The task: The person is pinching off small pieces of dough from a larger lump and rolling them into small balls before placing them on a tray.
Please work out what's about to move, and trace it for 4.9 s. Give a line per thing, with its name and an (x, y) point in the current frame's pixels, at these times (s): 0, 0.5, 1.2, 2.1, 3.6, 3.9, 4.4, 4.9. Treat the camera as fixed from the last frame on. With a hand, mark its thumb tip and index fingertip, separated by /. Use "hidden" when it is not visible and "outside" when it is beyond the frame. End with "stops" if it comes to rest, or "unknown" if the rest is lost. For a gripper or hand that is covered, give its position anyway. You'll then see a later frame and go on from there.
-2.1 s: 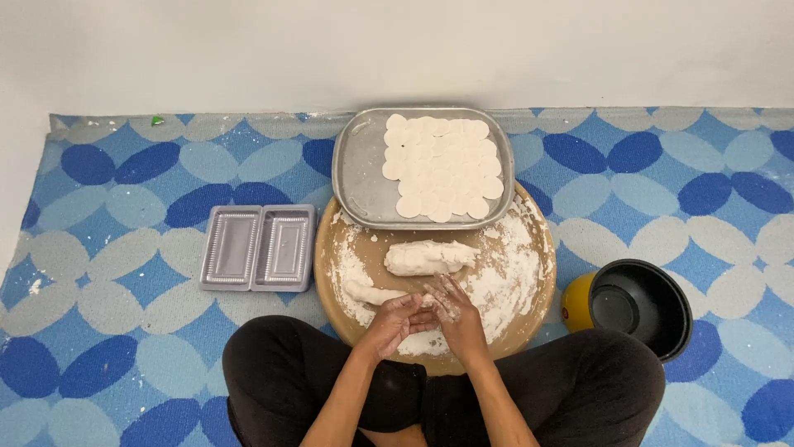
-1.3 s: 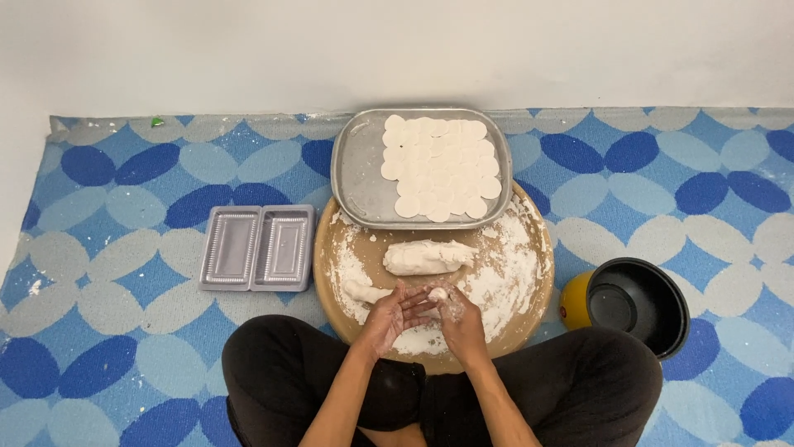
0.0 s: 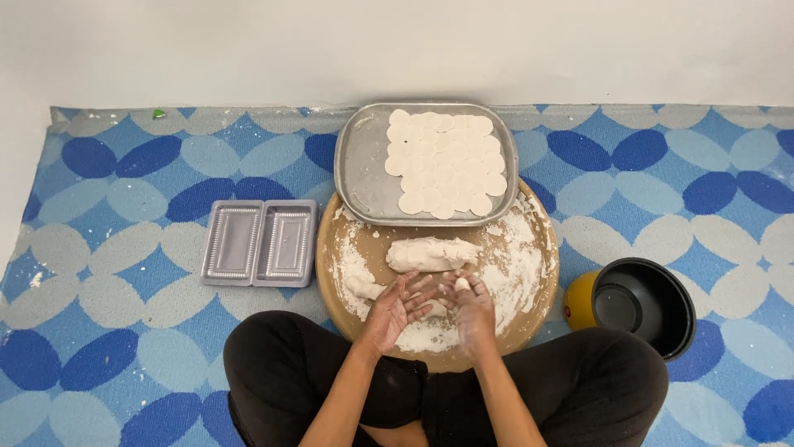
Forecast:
small white dough ball: (462, 284) (443, 296) (416, 294) (439, 290) (396, 305) (403, 304) (417, 303) (432, 301)
left hand: (399, 276)/(417, 270) (438, 307)/(426, 275) (421, 298)/(414, 279) (435, 309)/(435, 281) (395, 279)/(399, 273) (356, 273)/(382, 299) (379, 272)/(415, 272) (437, 311)/(437, 286)
right hand: (462, 281)/(460, 271) (492, 275)/(443, 274) (421, 308)/(431, 275) (483, 271)/(445, 272) (453, 285)/(442, 288) (447, 291)/(439, 294) (476, 284)/(467, 277) (478, 280)/(433, 289)

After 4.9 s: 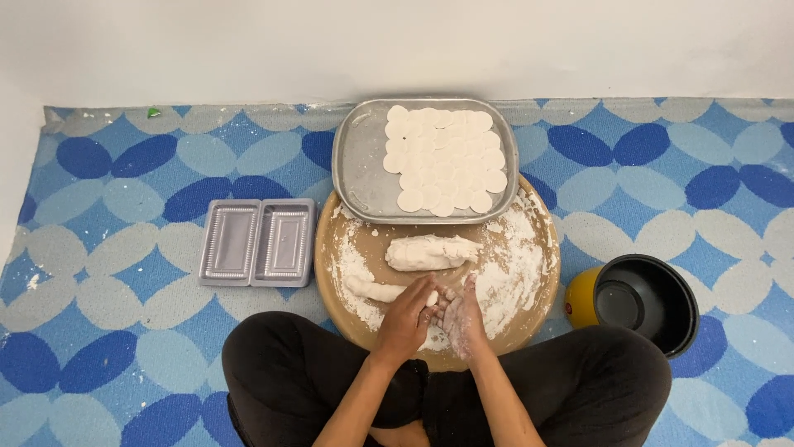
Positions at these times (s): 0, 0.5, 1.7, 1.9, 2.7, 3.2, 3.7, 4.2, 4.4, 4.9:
small white dough ball: (432, 298) (414, 285) (394, 291) (391, 292) hidden hidden (420, 299) (430, 290) stops
left hand: (436, 308)/(437, 283) (419, 293)/(416, 275) (363, 269)/(380, 300) (380, 269)/(393, 281) (372, 271)/(416, 269) (431, 309)/(441, 287) (418, 290)/(407, 274) (414, 280)/(415, 279) (418, 289)/(420, 286) (415, 288)/(418, 283)
right hand: (478, 276)/(432, 285) (480, 275)/(445, 278) (477, 276)/(446, 279) (475, 277)/(446, 279) (462, 286)/(449, 279) (474, 273)/(440, 272) (419, 307)/(417, 287) (434, 298)/(431, 288) (420, 305)/(423, 285) (425, 301)/(425, 283)

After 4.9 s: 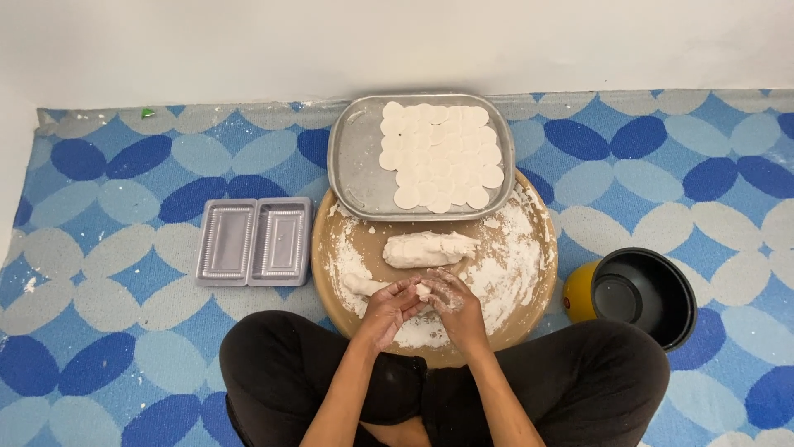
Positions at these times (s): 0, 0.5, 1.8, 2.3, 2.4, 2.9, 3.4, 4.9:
left hand: (413, 287)/(416, 282) (418, 289)/(419, 288) (406, 280)/(419, 286) (396, 281)/(435, 263) (390, 277)/(421, 249) (403, 273)/(459, 254) (387, 288)/(408, 254) (362, 257)/(414, 222)
right hand: (423, 300)/(423, 282) (424, 297)/(429, 286) (468, 270)/(441, 263) (410, 286)/(408, 238) (417, 286)/(407, 237) (415, 296)/(406, 251) (386, 302)/(384, 243) (393, 307)/(374, 238)

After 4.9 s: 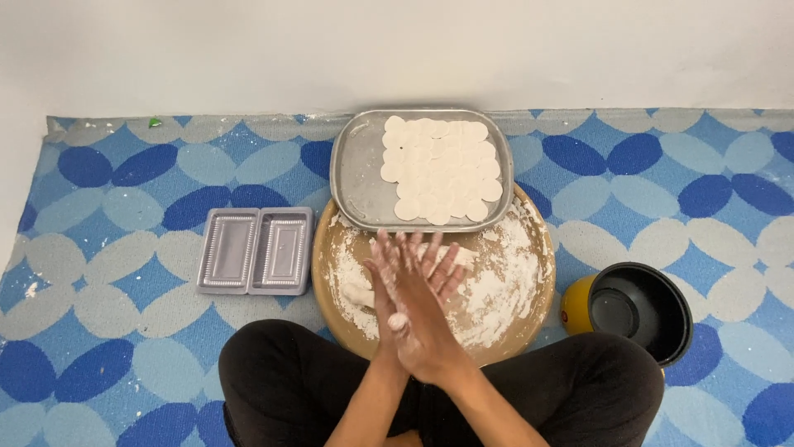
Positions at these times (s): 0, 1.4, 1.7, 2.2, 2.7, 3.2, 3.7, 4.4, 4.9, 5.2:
small white dough ball: hidden hidden hidden hidden hidden (437, 308) (428, 294) (415, 301) stops
left hand: (365, 264)/(416, 231) (382, 278)/(426, 246) (387, 286)/(439, 255) (389, 290)/(436, 254) (370, 278)/(416, 247) (433, 294)/(431, 261) (398, 284)/(416, 260) (414, 307)/(414, 298) (408, 305)/(410, 296) (408, 303)/(411, 296)
right hand: (395, 311)/(378, 244) (395, 280)/(413, 215) (398, 279)/(415, 220) (440, 257)/(446, 205) (416, 291)/(406, 232) (477, 251)/(466, 197) (436, 306)/(429, 289) (424, 306)/(416, 294) (423, 313)/(425, 297) (424, 313)/(425, 297)

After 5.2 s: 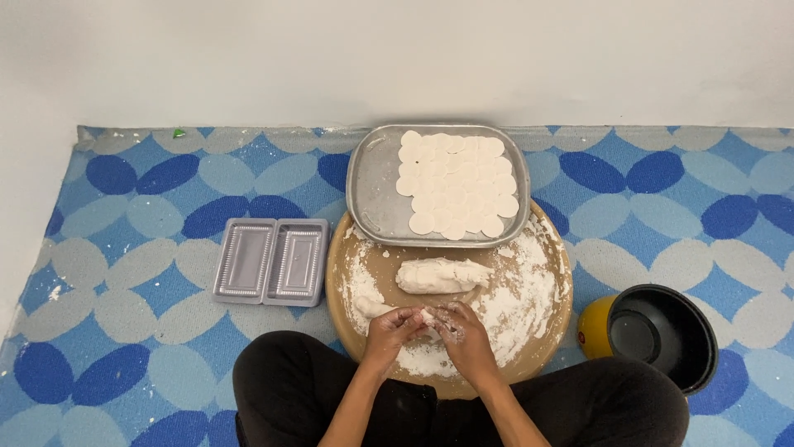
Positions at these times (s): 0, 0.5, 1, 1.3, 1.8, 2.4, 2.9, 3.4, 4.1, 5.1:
right hand: (436, 331)/(438, 315) (437, 328)/(430, 310) (427, 342)/(422, 306) (437, 331)/(428, 306) (434, 331)/(425, 309) (435, 328)/(431, 316) (429, 336)/(427, 315) (429, 336)/(423, 308) (425, 337)/(422, 310) (431, 335)/(431, 313)

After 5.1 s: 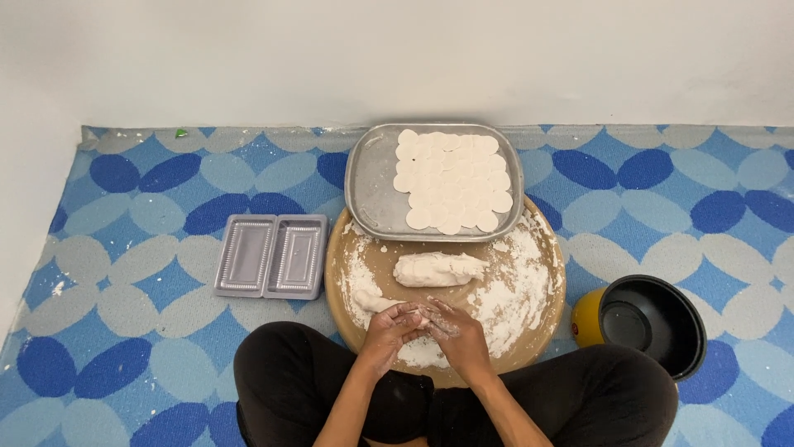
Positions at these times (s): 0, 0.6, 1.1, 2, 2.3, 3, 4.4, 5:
small white dough ball: (422, 322) (418, 313) (421, 314) (420, 315) (421, 316) (399, 337) hidden hidden
left hand: (417, 319)/(420, 308) (421, 320)/(428, 312) (414, 313)/(421, 314) (420, 324)/(417, 313) (422, 320)/(423, 311) (390, 295)/(414, 279) (368, 302)/(414, 267) (384, 308)/(443, 287)
right hand: (427, 329)/(427, 309) (424, 331)/(421, 305) (427, 329)/(425, 302) (427, 321)/(425, 312) (430, 319)/(427, 315) (431, 328)/(425, 308) (353, 376)/(356, 298) (394, 296)/(402, 238)

